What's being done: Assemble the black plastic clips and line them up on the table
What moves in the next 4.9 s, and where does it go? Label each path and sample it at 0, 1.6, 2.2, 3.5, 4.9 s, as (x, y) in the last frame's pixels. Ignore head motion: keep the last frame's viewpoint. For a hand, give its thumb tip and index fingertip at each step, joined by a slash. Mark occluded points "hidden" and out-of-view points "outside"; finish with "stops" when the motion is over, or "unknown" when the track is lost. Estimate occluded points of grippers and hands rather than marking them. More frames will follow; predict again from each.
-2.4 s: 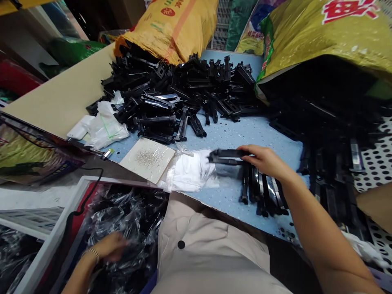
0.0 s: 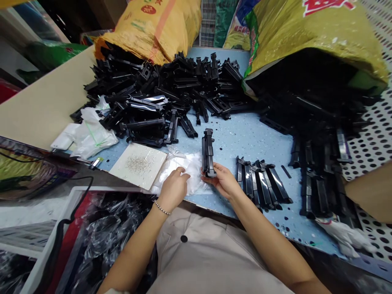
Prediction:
black plastic clip set: (245, 178) (234, 185) (231, 168) (219, 172) hidden
black plastic clip set: (262, 185) (262, 185) (262, 185) (262, 185) (246, 186)
left hand: (183, 182)/(191, 179) (144, 245)/(130, 252) (202, 171)/(200, 174) (186, 184)/(196, 176) unknown
right hand: (208, 166)/(206, 167) (241, 190)/(242, 186) (231, 175)/(224, 172) (222, 180)/(218, 178) (252, 196)/(254, 183)

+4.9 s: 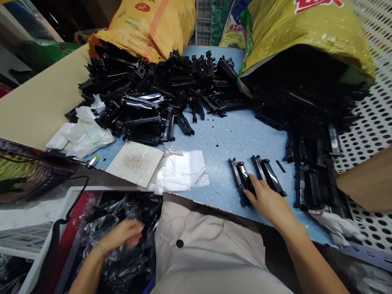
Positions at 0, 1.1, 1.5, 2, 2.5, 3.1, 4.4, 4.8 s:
black plastic clip set: (241, 180) (221, 158) (201, 161) (208, 162) (205, 163) (222, 160) (232, 174) (215, 162)
clear plastic bag: (193, 169) (191, 168) (189, 175) (189, 172) (187, 174) (202, 170) (206, 153) (214, 158)
right hand: (248, 190)/(250, 178) (222, 167)/(218, 167) (206, 171)/(204, 173) (211, 172)/(207, 171) (207, 173)/(206, 174) (224, 172)/(221, 170) (233, 183)/(222, 182) (217, 180)/(216, 179)

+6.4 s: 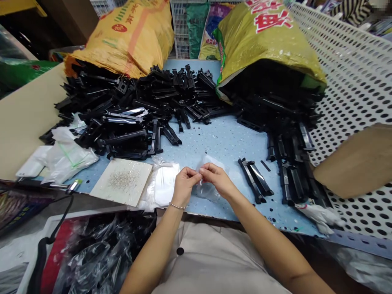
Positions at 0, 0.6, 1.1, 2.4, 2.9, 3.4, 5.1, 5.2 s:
black plastic clip set: (255, 180) (255, 180) (277, 177) (178, 194) (178, 194) (215, 191) hidden hidden
clear plastic bag: (208, 177) (205, 179) (240, 177) (242, 165) (236, 164) (245, 167) hidden hidden
left hand: (202, 174)/(194, 176) (192, 169)/(187, 169) (218, 178)/(224, 169) (216, 172)/(220, 160) (217, 169)/(217, 160) (222, 171)/(223, 157) unknown
right hand: (201, 170)/(202, 173) (214, 172)/(216, 176) (278, 186)/(273, 183) (222, 180)/(223, 182) (170, 176)/(163, 179) (209, 194)/(202, 198) (269, 147)/(279, 144) (263, 148)/(275, 143)

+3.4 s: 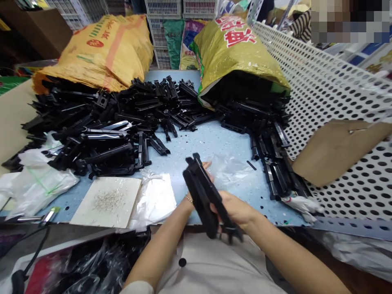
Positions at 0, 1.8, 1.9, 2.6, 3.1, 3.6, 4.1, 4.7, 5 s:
black plastic clip: hidden hidden hidden (200, 185) (199, 187) (298, 162) (290, 170) (291, 167) (291, 167)
black plastic clip: hidden hidden hidden hidden hidden hidden hidden (228, 160) (207, 188)
right hand: (201, 202)/(195, 208) (252, 147)/(260, 144) (247, 149)/(257, 143) (212, 181)/(209, 175) (207, 180)/(203, 171) (285, 172)/(297, 162) (287, 158)/(292, 158) (232, 160)/(228, 157) (214, 169)/(212, 167)

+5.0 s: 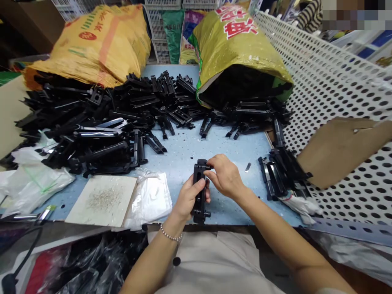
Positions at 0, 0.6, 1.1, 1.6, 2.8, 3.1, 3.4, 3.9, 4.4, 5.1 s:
black plastic clip: (200, 190) (185, 183) (280, 149) (303, 169) stops
black plastic clip: (155, 143) (155, 143) (155, 143) (150, 140) (185, 186) (178, 179) (201, 194) (205, 205) stops
black plastic clip: (206, 126) (206, 126) (206, 126) (206, 126) (206, 126) (206, 126) (205, 126) (185, 169) (179, 182) (191, 207)
left hand: (205, 181)/(206, 181) (187, 169)/(189, 167) (193, 165)/(186, 151) (165, 146)/(156, 139) (193, 177)/(193, 177) (183, 170)/(183, 168) (200, 183)/(197, 173) (187, 161)/(189, 161) (184, 165)/(188, 163) (189, 186)/(185, 173)
right hand: (209, 170)/(208, 166) (200, 205)/(198, 202) (271, 167)/(281, 156) (302, 169)/(307, 162) (196, 168)/(198, 172) (190, 202)/(196, 207) (196, 134)/(199, 133) (204, 170)/(198, 165) (195, 188)/(193, 188) (246, 110)/(244, 100)

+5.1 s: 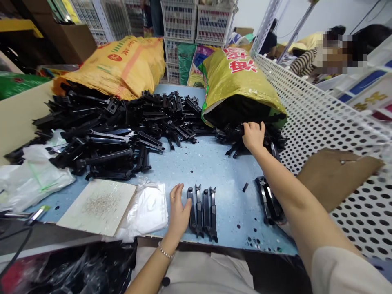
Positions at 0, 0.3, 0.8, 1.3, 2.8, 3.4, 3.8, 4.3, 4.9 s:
black plastic clip: (210, 213) (210, 213) (210, 213) (210, 213) (210, 213) (210, 213) (210, 213) (210, 213) (225, 198)
black plastic clip: (195, 211) (195, 211) (195, 211) (195, 211) (195, 211) (195, 211) (195, 211) (205, 206) (214, 201)
black plastic clip: hidden (202, 173) (182, 187) (180, 201) (185, 210) (185, 210) hidden hidden hidden
black plastic clip: hidden hidden hidden hidden (168, 195) (194, 213) stops
black plastic clip: hidden hidden hidden hidden (246, 158) (221, 161) (182, 188) (180, 197) (179, 206)
left hand: (187, 199)/(184, 186) (207, 193)/(189, 166) (190, 194)/(182, 171) (179, 199)/(173, 186) (171, 189)/(168, 179) (195, 196)/(194, 183) (193, 188)/(190, 175) (186, 186)/(189, 185) (177, 190)/(180, 197)
right hand: (245, 133)/(244, 123) (208, 166)/(204, 159) (200, 175)/(199, 185) (219, 160)/(216, 159) (202, 186)/(202, 188) (231, 175)/(231, 166) (209, 201)/(202, 193) (196, 195)/(195, 201) (218, 198)/(220, 183)

